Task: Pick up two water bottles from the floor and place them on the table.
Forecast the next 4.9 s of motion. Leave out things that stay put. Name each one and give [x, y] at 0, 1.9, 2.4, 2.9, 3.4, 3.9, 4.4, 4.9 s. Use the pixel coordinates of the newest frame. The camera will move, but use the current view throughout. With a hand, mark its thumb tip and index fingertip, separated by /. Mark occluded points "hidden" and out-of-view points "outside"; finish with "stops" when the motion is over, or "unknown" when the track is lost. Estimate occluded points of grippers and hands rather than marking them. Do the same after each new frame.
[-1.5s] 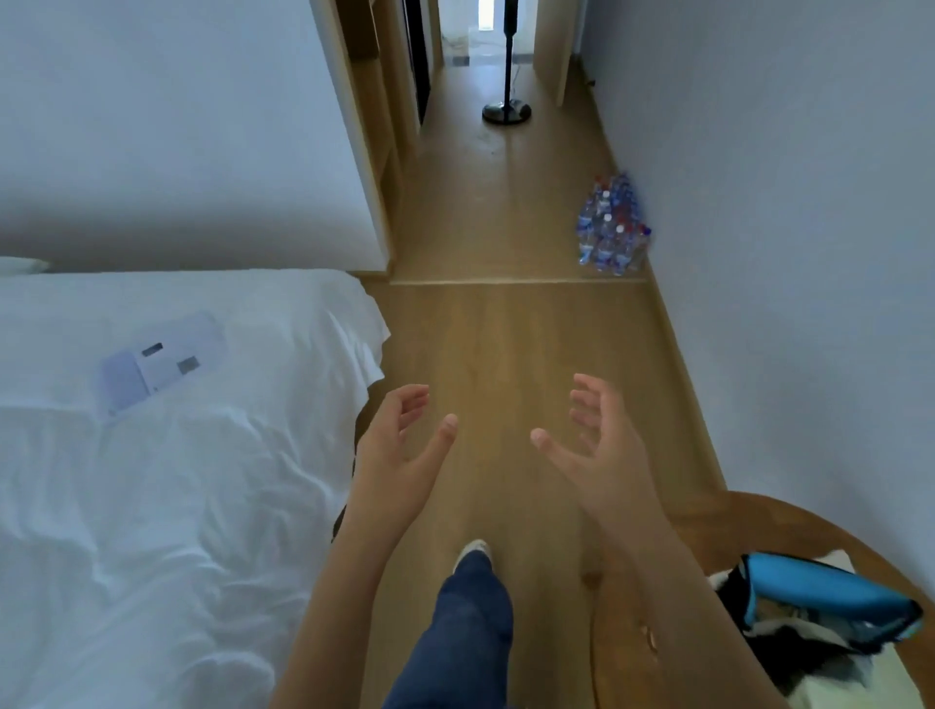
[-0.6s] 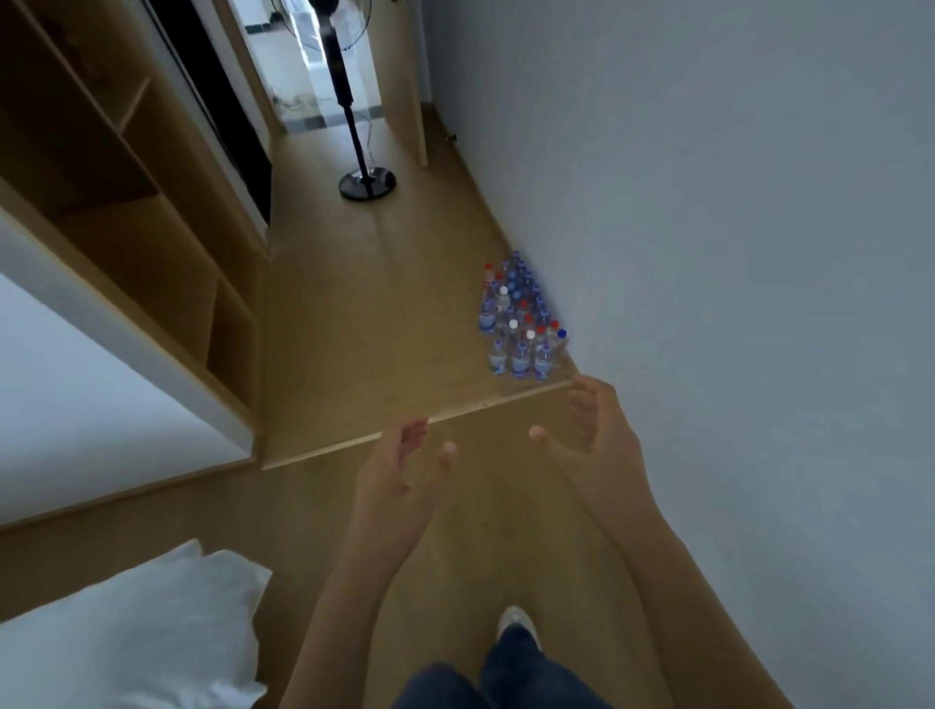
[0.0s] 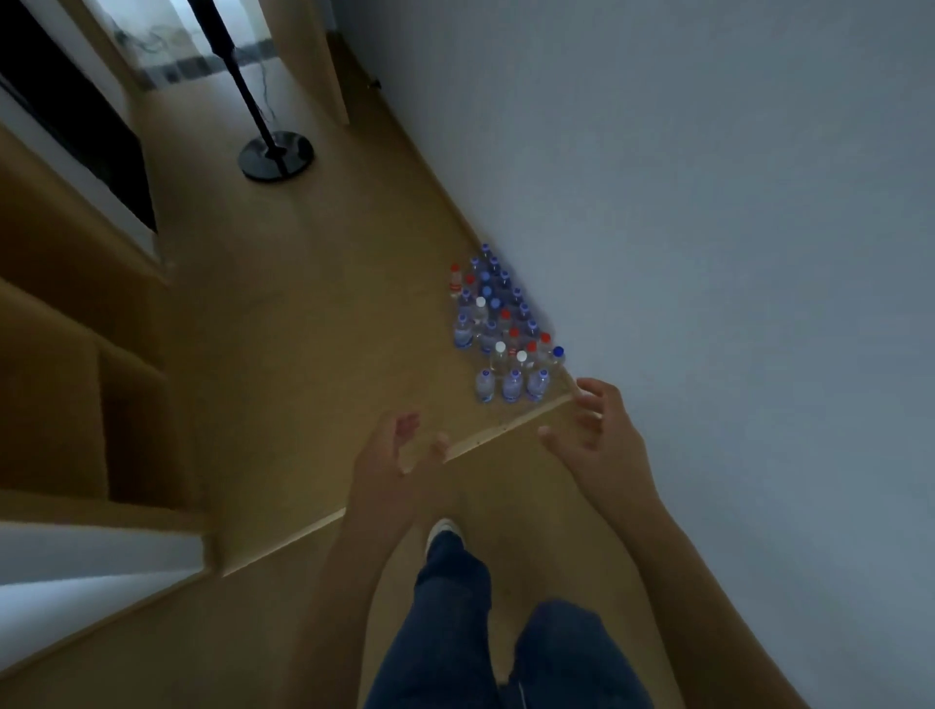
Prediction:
purple-capped water bottle with blue label: [485, 382] hidden [479, 356] [485, 296] [504, 321] outside outside hidden
purple-capped Ganten water bottle: [513, 382] [514, 386] [513, 366] [525, 313] [544, 382] outside outside hidden
right hand: [536, 426]/[574, 378] [503, 388]/[520, 378] [500, 364]/[520, 356] [504, 308]/[535, 301] [515, 358]/[562, 374] outside outside unknown

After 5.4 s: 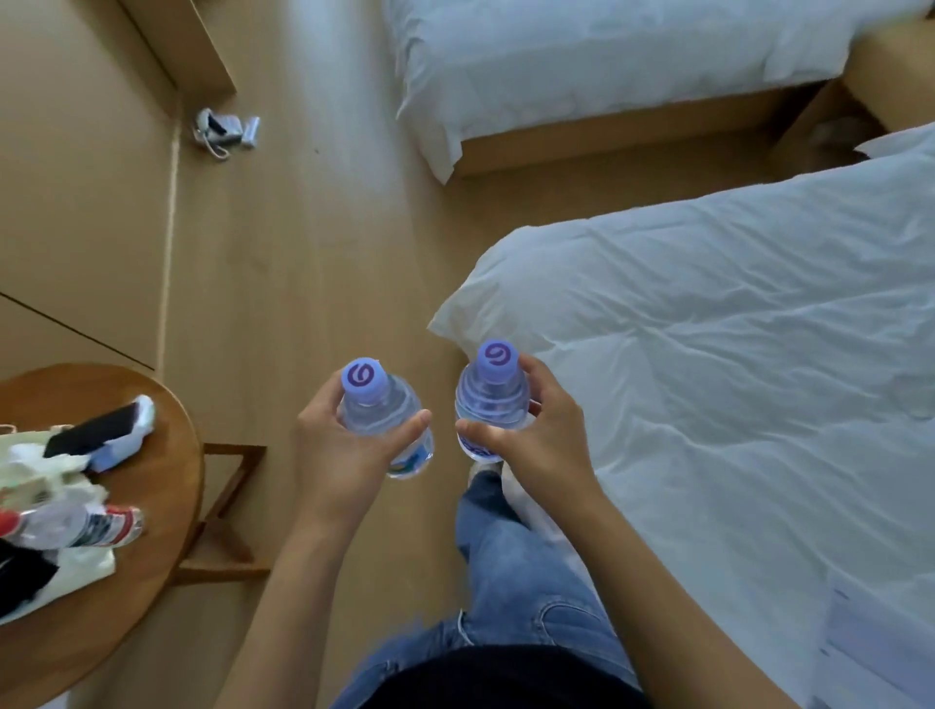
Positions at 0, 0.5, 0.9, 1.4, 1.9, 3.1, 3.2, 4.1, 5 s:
purple-capped water bottle with blue label: [386, 415] [335, 132] outside outside outside outside outside outside outside
purple-capped Ganten water bottle: [492, 401] [423, 130] outside outside outside outside outside outside outside
left hand: [434, 417]/[396, 378] [373, 141]/[342, 101] outside outside outside outside outside outside outside
right hand: [457, 426]/[492, 364] [395, 138]/[420, 98] outside outside outside outside outside outside outside

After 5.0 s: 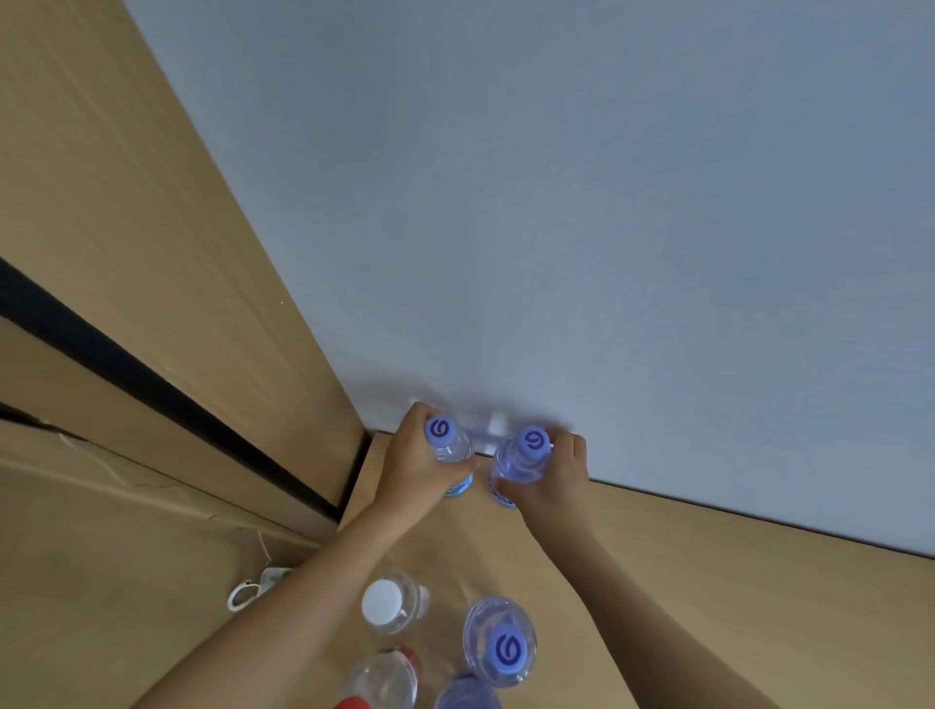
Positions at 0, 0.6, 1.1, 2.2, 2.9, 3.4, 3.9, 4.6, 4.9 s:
purple-capped water bottle with blue label: [450, 452] [451, 467] [361, 565] hidden hidden hidden hidden hidden hidden
purple-capped Ganten water bottle: [520, 463] [521, 479] [444, 609] hidden hidden hidden hidden hidden hidden
left hand: [473, 464]/[445, 434] [457, 455]/[438, 409] [74, 664]/outside unknown
right hand: [501, 482]/[532, 453] [499, 473]/[537, 409] [141, 636]/[156, 530] unknown

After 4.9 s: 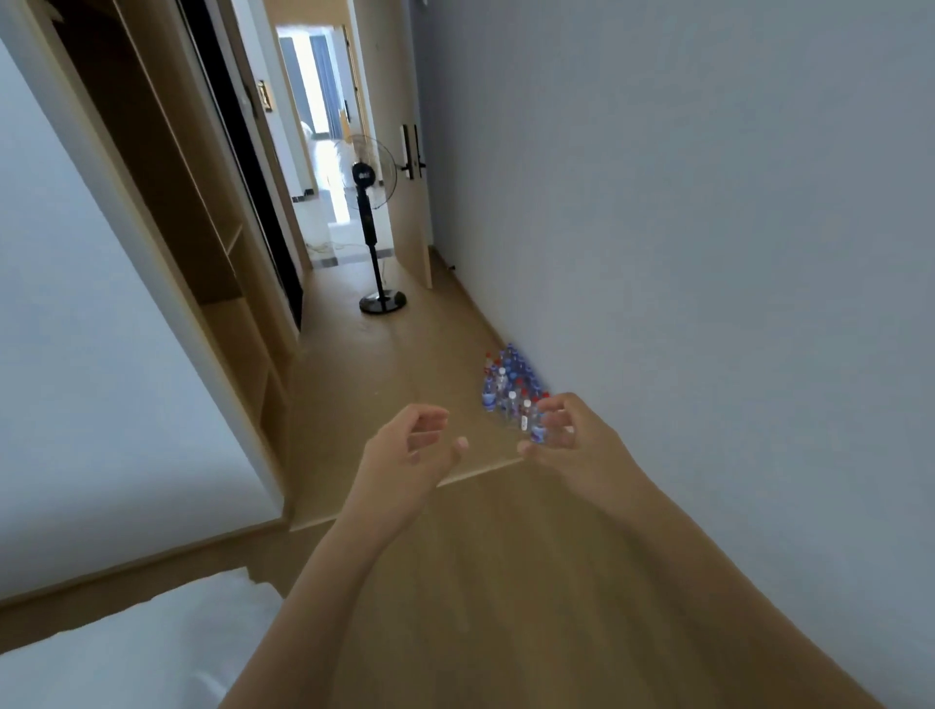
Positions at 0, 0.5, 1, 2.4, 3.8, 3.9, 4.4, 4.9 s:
purple-capped Ganten water bottle: [489, 393] [489, 393] [489, 393] [489, 393] [490, 367] [492, 355] [510, 300] [506, 229]
clear white-capped water bottle: [511, 406] [511, 406] [511, 406] [511, 406] [513, 382] [514, 369] [516, 304] [487, 245]
left hand: [465, 437]/[452, 411] [471, 313]/[465, 303] [473, 273]/[470, 261] [480, 327]/[482, 326] [495, 364]/[498, 356] [497, 353]/[500, 344] [505, 293]/[514, 286] [488, 220]/[507, 211]
right hand: [516, 443]/[531, 406] [501, 326]/[510, 310] [498, 273]/[508, 266] [506, 338]/[519, 343] [505, 374]/[521, 377] [506, 362]/[522, 363] [505, 297]/[520, 296] [480, 235]/[494, 236]

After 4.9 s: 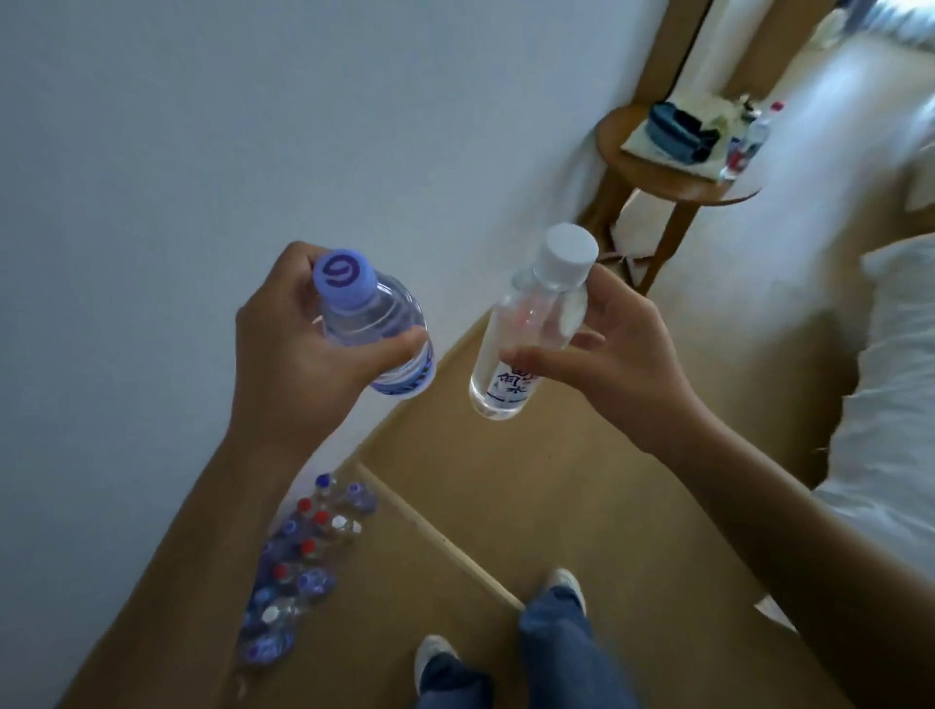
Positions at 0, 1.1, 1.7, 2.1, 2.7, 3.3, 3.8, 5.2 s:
purple-capped Ganten water bottle: [375, 325] outside outside outside outside outside outside outside
clear white-capped water bottle: [527, 326] outside outside outside outside outside outside outside
left hand: [433, 336]/[363, 275] outside outside outside outside outside outside outside
right hand: [508, 349]/[533, 278] outside outside outside outside outside outside outside

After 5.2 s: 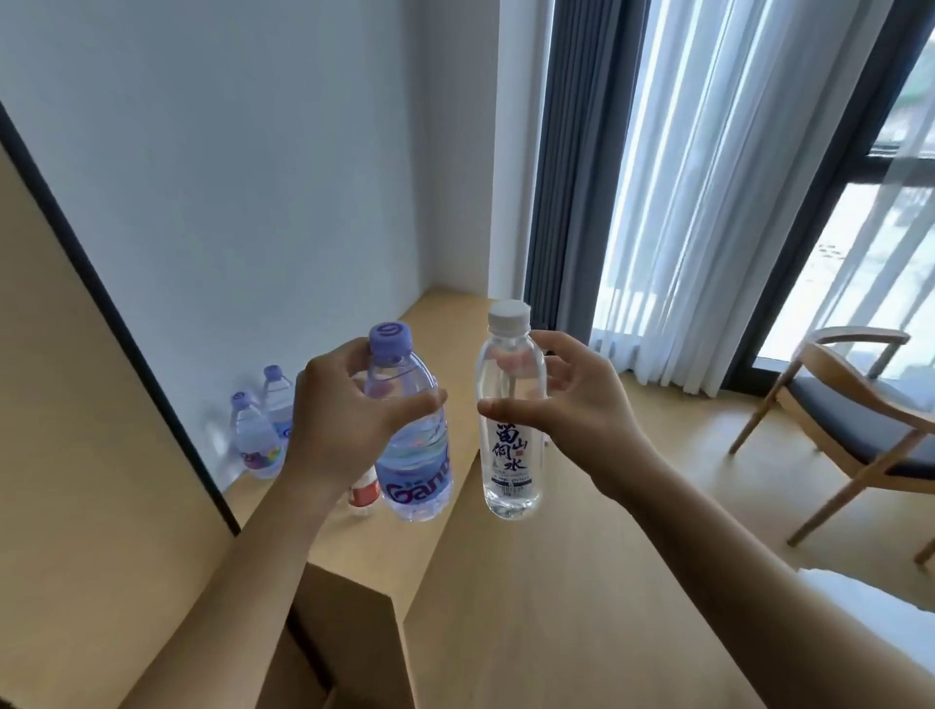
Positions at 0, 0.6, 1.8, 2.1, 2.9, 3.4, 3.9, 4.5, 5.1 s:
purple-capped Ganten water bottle: [406, 425] [359, 265] [320, 342] [321, 344] [330, 314] hidden hidden hidden hidden
clear white-capped water bottle: [511, 412] [415, 266] [335, 330] [339, 332] [350, 299] hidden hidden hidden hidden
left hand: [443, 390]/[415, 368] [371, 264]/[354, 251] [326, 361]/[307, 357] [324, 357]/[297, 357] [280, 402]/[234, 401] outside unknown
right hand: [478, 409]/[512, 337] [400, 270]/[414, 240] [336, 352]/[328, 335] [343, 352]/[322, 336] [278, 377]/[249, 358] outside outside unknown

